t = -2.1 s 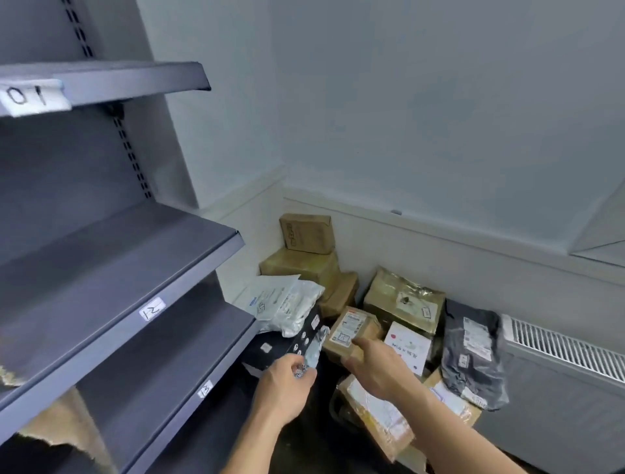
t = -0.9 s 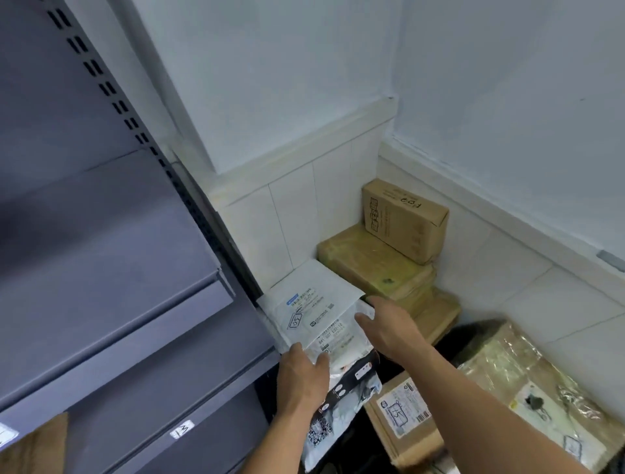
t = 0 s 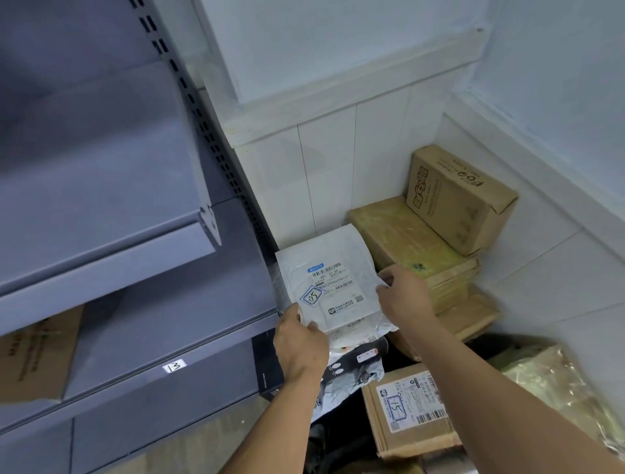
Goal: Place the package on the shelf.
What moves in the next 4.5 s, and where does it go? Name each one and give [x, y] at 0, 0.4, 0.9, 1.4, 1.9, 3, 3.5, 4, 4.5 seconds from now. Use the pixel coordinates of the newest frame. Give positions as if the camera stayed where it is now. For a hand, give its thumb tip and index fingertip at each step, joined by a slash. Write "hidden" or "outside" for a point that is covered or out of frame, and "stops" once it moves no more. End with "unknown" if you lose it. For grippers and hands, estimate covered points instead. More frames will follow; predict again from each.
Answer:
flat white padded mailer marked 05: [328, 280] [329, 289] [351, 344] outside hidden hidden hidden hidden hidden
left hand: [309, 326]/[302, 306] [299, 364]/[299, 332] [262, 459]/[269, 449] outside unknown
right hand: [382, 283]/[379, 273] [401, 318]/[403, 302] outside/[453, 423] outside unknown

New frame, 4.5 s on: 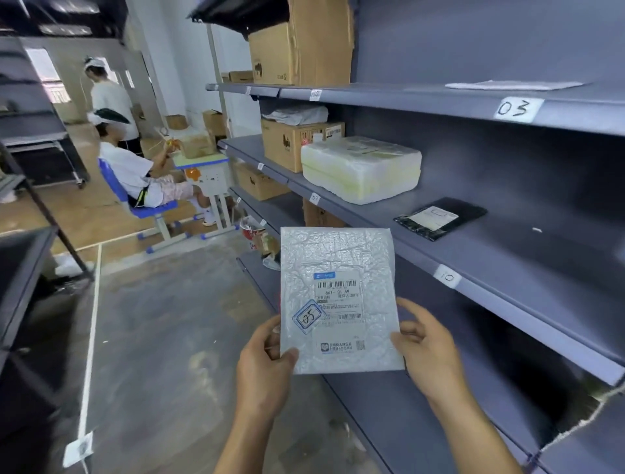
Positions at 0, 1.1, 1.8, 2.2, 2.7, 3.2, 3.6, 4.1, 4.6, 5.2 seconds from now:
flat white padded mailer marked 05: [340, 300] [249, 182] [231, 160] [222, 152] [238, 144] [234, 139] [212, 134] [206, 98] [223, 43] [249, 24]
left hand: [293, 357]/[291, 316] [224, 212]/[223, 191] [209, 185]/[213, 169] [206, 176]/[208, 159] [225, 163]/[226, 148] [225, 157]/[228, 144] [209, 151]/[210, 139] [208, 120]/[207, 105] [227, 63]/[221, 48] [241, 17]/[245, 22]
right hand: [395, 336]/[392, 300] [277, 202]/[275, 183] [250, 178]/[253, 164] [237, 172]/[236, 156] [251, 163]/[254, 150] [242, 158]/[245, 144] [221, 156]/[220, 138] [219, 118]/[219, 99] [245, 52]/[249, 31] [261, 7]/[276, 8]

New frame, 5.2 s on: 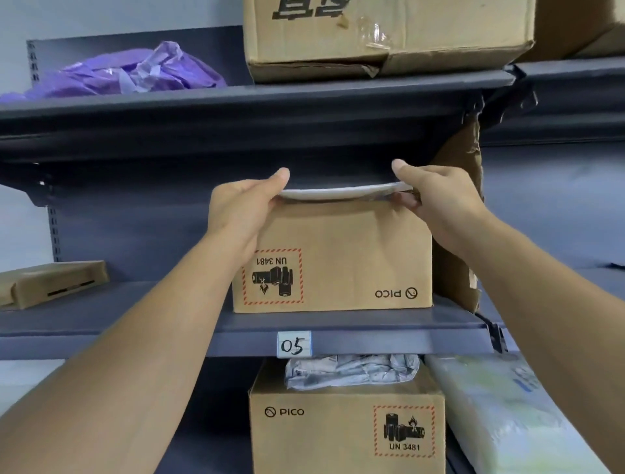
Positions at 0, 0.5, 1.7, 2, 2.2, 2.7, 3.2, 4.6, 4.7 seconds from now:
flat white padded mailer marked 05: [344, 192] [332, 201] [332, 202] [332, 202] [332, 202] [332, 202] hidden hidden hidden
left hand: [289, 171]/[284, 183] [285, 188]/[284, 194] [289, 416]/[293, 382] outside outside outside unknown
right hand: [393, 164]/[397, 170] [377, 186]/[379, 197] [377, 412]/[393, 398] outside outside outside unknown

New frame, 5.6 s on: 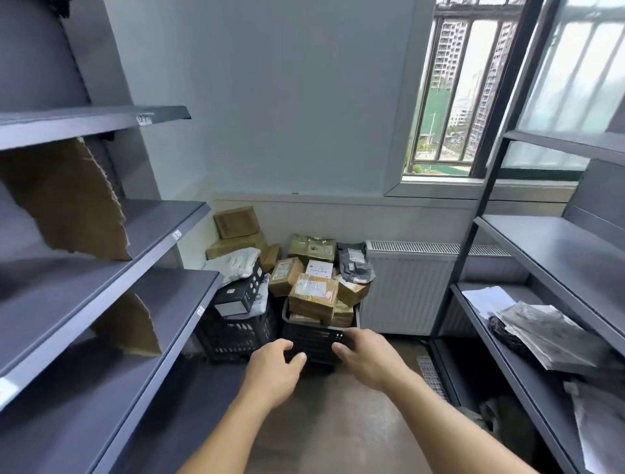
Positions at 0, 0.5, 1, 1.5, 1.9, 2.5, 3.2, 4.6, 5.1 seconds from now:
puffy white plastic mailer bag marked 06: [234, 264] [234, 264] [234, 264] [234, 264] [234, 264] [230, 263] [239, 260] [270, 204] [267, 208]
left hand: [303, 351]/[292, 339] [290, 295]/[282, 292] [291, 255]/[282, 258] [268, 242]/[261, 247] [251, 245]/[244, 251] [239, 263]/[233, 274] [249, 265]/[241, 270] [280, 225]/[265, 213] [285, 229]/[272, 217]
right hand: [333, 344]/[341, 341] [310, 288]/[317, 286] [305, 247]/[308, 245] [280, 237]/[282, 238] [264, 234]/[266, 237] [244, 250]/[245, 252] [256, 249]/[253, 250] [293, 207]/[290, 201] [290, 211]/[284, 203]

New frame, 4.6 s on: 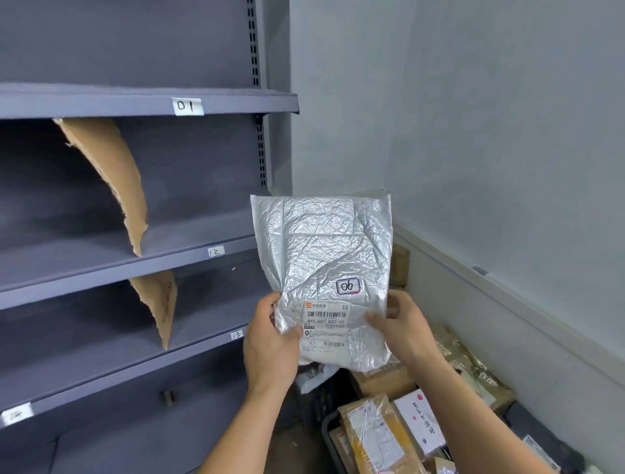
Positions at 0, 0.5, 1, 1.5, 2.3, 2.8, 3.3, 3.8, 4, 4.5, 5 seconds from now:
puffy white plastic mailer bag marked 06: [325, 281] [275, 289] [122, 345] outside outside outside hidden hidden hidden hidden hidden
left hand: [301, 327]/[283, 294] [246, 354]/[227, 319] [54, 461]/[9, 431] outside unknown
right hand: [366, 310]/[379, 293] [326, 319]/[335, 295] [191, 380]/[202, 342] outside outside outside unknown

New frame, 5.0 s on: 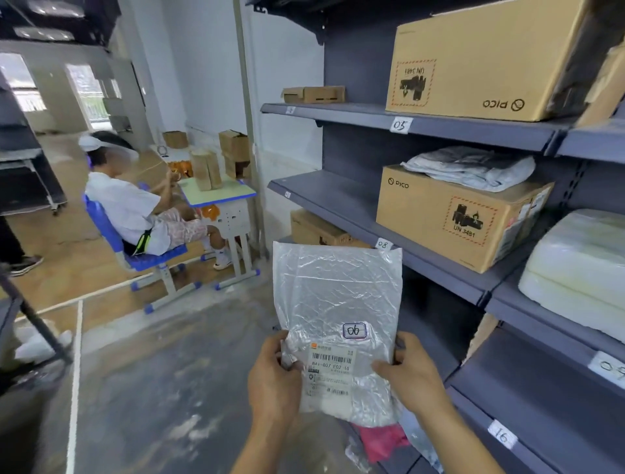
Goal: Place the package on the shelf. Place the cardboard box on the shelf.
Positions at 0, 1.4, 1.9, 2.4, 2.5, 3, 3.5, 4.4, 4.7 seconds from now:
puffy white plastic mailer bag marked 06: [339, 330] [285, 210] [257, 191] [244, 147] [249, 132] [292, 88] [316, 97] [320, 95] [304, 92]
left hand: [296, 365]/[294, 334] [255, 228]/[257, 210] [232, 202]/[234, 187] [223, 158]/[226, 141] [229, 143]/[231, 125] [275, 84]/[277, 84] [301, 95]/[299, 94] [307, 89]/[305, 101] [292, 93]/[296, 90]
right hand: [374, 368]/[384, 342] [299, 229]/[312, 217] [263, 211]/[280, 203] [250, 168]/[268, 157] [254, 152]/[274, 138] [303, 86]/[312, 80] [329, 91]/[333, 95] [326, 86]/[334, 99] [309, 86]/[328, 96]

